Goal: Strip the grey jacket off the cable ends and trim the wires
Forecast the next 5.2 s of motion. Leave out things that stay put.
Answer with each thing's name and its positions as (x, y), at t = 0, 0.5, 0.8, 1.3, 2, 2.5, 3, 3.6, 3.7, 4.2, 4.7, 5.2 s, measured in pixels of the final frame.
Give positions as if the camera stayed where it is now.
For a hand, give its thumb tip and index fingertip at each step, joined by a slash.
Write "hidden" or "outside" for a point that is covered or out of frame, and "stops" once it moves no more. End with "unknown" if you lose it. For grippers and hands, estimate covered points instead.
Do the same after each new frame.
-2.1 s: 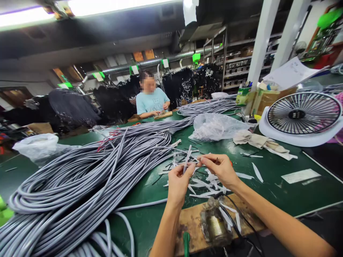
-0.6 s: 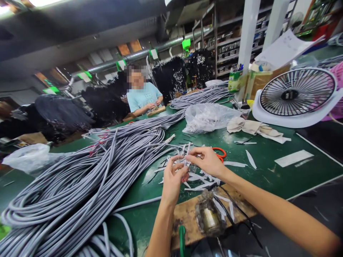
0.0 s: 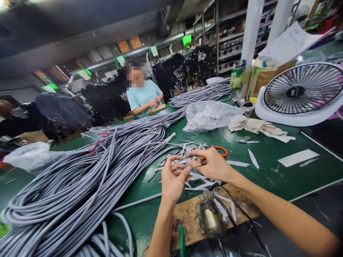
grey cable: (181, 163) (183, 163) (178, 167) (181, 167) (183, 166) (170, 159) (189, 166) (194, 171) (190, 167) (192, 167) (168, 154) (179, 157)
left hand: (193, 166)/(182, 160) (188, 163)/(184, 155) (177, 158)/(181, 160) (179, 158)/(181, 162) (185, 161)/(187, 159) (175, 162)/(180, 161) (191, 167)/(198, 170) (194, 173)/(198, 168) (191, 171)/(194, 166) (194, 169)/(197, 168) (174, 158)/(174, 153) (181, 161)/(183, 156)
right hand: (189, 162)/(187, 160) (189, 159)/(191, 160) (191, 162)/(195, 165) (183, 167)/(184, 164) (187, 165)/(187, 171) (199, 148)/(199, 153) (193, 156)/(192, 162) (190, 158)/(204, 168) (190, 158)/(204, 169) (194, 161)/(200, 166) (187, 164)/(190, 174) (182, 148)/(186, 152)

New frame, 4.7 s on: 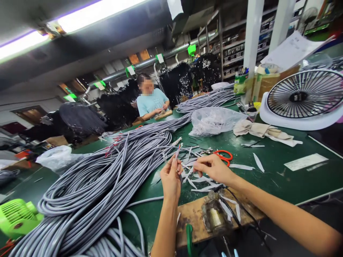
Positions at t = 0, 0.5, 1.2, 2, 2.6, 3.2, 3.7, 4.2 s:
grey cable: (176, 156) (186, 159) (189, 160) (183, 160) (189, 160) (175, 159) (179, 161) (192, 164)
orange-handled scissors: (220, 155) (220, 155) (220, 155) (220, 155) (209, 158) (201, 160) (200, 166) (203, 154)
left hand: (182, 160)/(181, 155) (188, 162)/(190, 158) (191, 164)/(192, 159) (187, 162)/(186, 157) (191, 163)/(189, 158) (178, 160)/(180, 158) (182, 160)/(182, 161) (196, 165)/(192, 166)
right hand: (194, 165)/(196, 175) (189, 150)/(193, 154) (199, 157)/(203, 160) (193, 177)/(199, 179) unknown

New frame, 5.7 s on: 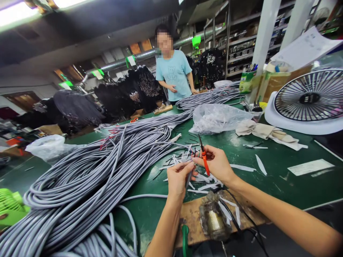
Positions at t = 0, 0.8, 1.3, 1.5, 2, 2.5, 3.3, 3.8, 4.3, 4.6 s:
grey cable: (191, 170) (192, 162) (190, 160) (190, 162) (180, 164) (183, 165) (199, 231) hidden hidden hidden
orange-handled scissors: (204, 156) (210, 152) (208, 153) (212, 150) (202, 168) (203, 172) (217, 153) (223, 156) stops
left hand: (196, 163)/(194, 163) (194, 163)/(193, 160) (192, 163)/(190, 156) (192, 163)/(189, 157) (180, 168)/(185, 169) (181, 170)/(188, 166) (202, 241)/(208, 231) unknown
right hand: (193, 161)/(199, 157) (196, 157)/(205, 154) (197, 155)/(202, 153) (205, 149)/(209, 148) (194, 168)/(204, 169) (196, 170)/(205, 177) (220, 154)/(222, 153) (228, 146)/(227, 145) (217, 184)/(214, 186) (217, 182)/(211, 185)

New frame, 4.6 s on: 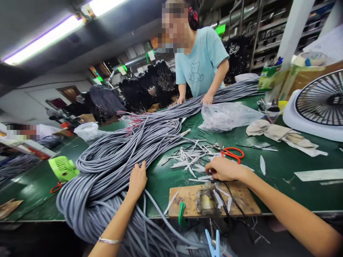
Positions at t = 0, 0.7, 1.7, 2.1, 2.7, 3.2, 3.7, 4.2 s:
grey cable: hidden (80, 161) (174, 163) (174, 160) (177, 162) (176, 162) stops
left hand: (142, 171)/(145, 164) (89, 150)/(83, 137) (174, 166)/(178, 162) (174, 165)/(176, 158) (176, 168)/(179, 160) (175, 166)/(176, 162) (176, 168)/(177, 163) (176, 168)/(178, 165)
right hand: (216, 174)/(210, 176) (207, 164)/(209, 158) (173, 154)/(177, 158) (180, 158)/(181, 164) (179, 163)/(184, 172) (184, 160)/(187, 165) (182, 161)/(186, 168) (179, 166)/(181, 171)

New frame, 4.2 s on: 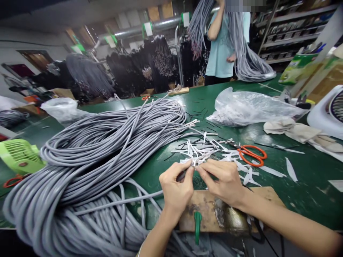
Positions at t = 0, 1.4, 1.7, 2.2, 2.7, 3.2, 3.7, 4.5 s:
grey cable: (192, 163) (190, 160) (193, 162) (184, 157) (193, 159) (183, 157) (189, 160) (190, 164)
left hand: (193, 169)/(195, 165) (189, 166)/(192, 160) (193, 166)/(196, 160) (184, 161)/(187, 159) (193, 166)/(196, 160) (183, 161)/(186, 159) (190, 164)/(190, 158) (189, 168)/(193, 163)
right hand: (200, 168)/(200, 174) (197, 158)/(203, 171) (197, 173)/(198, 183) (198, 158)/(202, 169) (197, 158)/(201, 172) (198, 159)/(199, 170) (196, 159)/(199, 171) (197, 169)/(194, 176)

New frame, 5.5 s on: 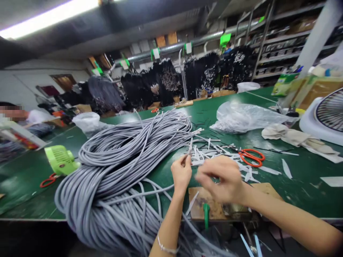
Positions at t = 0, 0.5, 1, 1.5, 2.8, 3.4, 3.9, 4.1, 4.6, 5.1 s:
grey cable: (188, 155) (190, 157) (194, 159) (190, 160) (192, 161) (192, 159) (193, 163) (193, 163) (196, 162) (194, 160)
left hand: (190, 157)/(192, 157) (192, 159)/(191, 157) (193, 162)/(194, 158) (189, 162)/(191, 161) (190, 161)/(194, 163) (192, 161)/(194, 168) (191, 161)/(193, 172) (191, 161)/(193, 172) (196, 166)/(198, 164) (194, 164)/(196, 160)
right hand: (199, 180)/(202, 186) (201, 155)/(199, 156) (201, 156)/(198, 156) (200, 156)/(200, 161) (197, 163)/(198, 169) (197, 158)/(194, 160) (194, 163)/(195, 163) (194, 162)/(198, 162) (217, 138)/(220, 144) (205, 157)/(204, 159)

